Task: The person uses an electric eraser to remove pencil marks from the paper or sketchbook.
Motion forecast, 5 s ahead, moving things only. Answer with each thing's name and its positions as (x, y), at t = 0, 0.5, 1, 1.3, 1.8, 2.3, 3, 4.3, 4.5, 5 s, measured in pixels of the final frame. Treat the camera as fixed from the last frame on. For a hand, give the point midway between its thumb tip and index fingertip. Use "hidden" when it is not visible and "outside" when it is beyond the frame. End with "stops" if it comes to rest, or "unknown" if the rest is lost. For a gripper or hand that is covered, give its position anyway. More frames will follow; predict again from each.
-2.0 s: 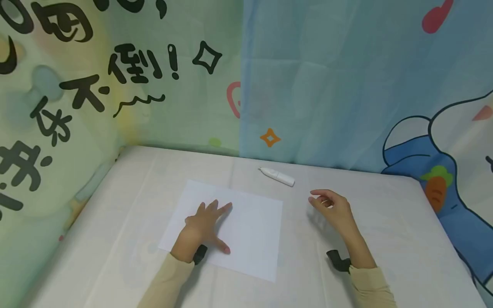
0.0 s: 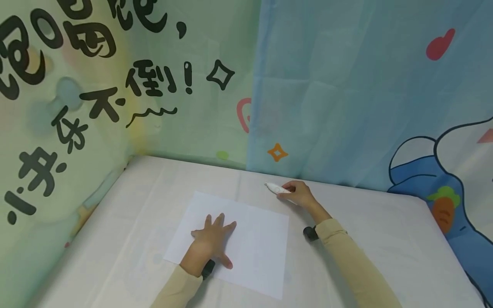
white electric eraser: (281, 192) (285, 188) (296, 183) (301, 188) (310, 194) (312, 202) (308, 208) (302, 205) (300, 207) (297, 208)
right hand: (294, 189) (297, 186) (305, 179) (311, 185) (319, 191) (320, 199) (314, 205) (308, 205) (307, 207) (303, 208)

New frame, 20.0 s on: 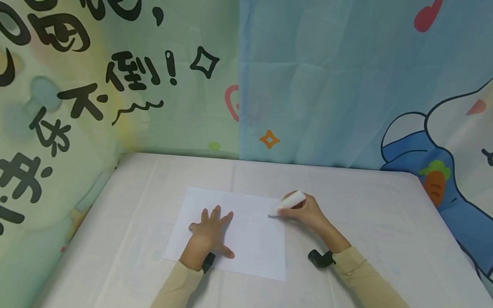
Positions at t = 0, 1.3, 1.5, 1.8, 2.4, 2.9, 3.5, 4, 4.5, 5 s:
white electric eraser: (288, 203) (288, 203) (288, 204) (288, 202) (289, 198) (291, 195) stops
right hand: (296, 202) (295, 204) (295, 204) (296, 202) (296, 198) (297, 195) stops

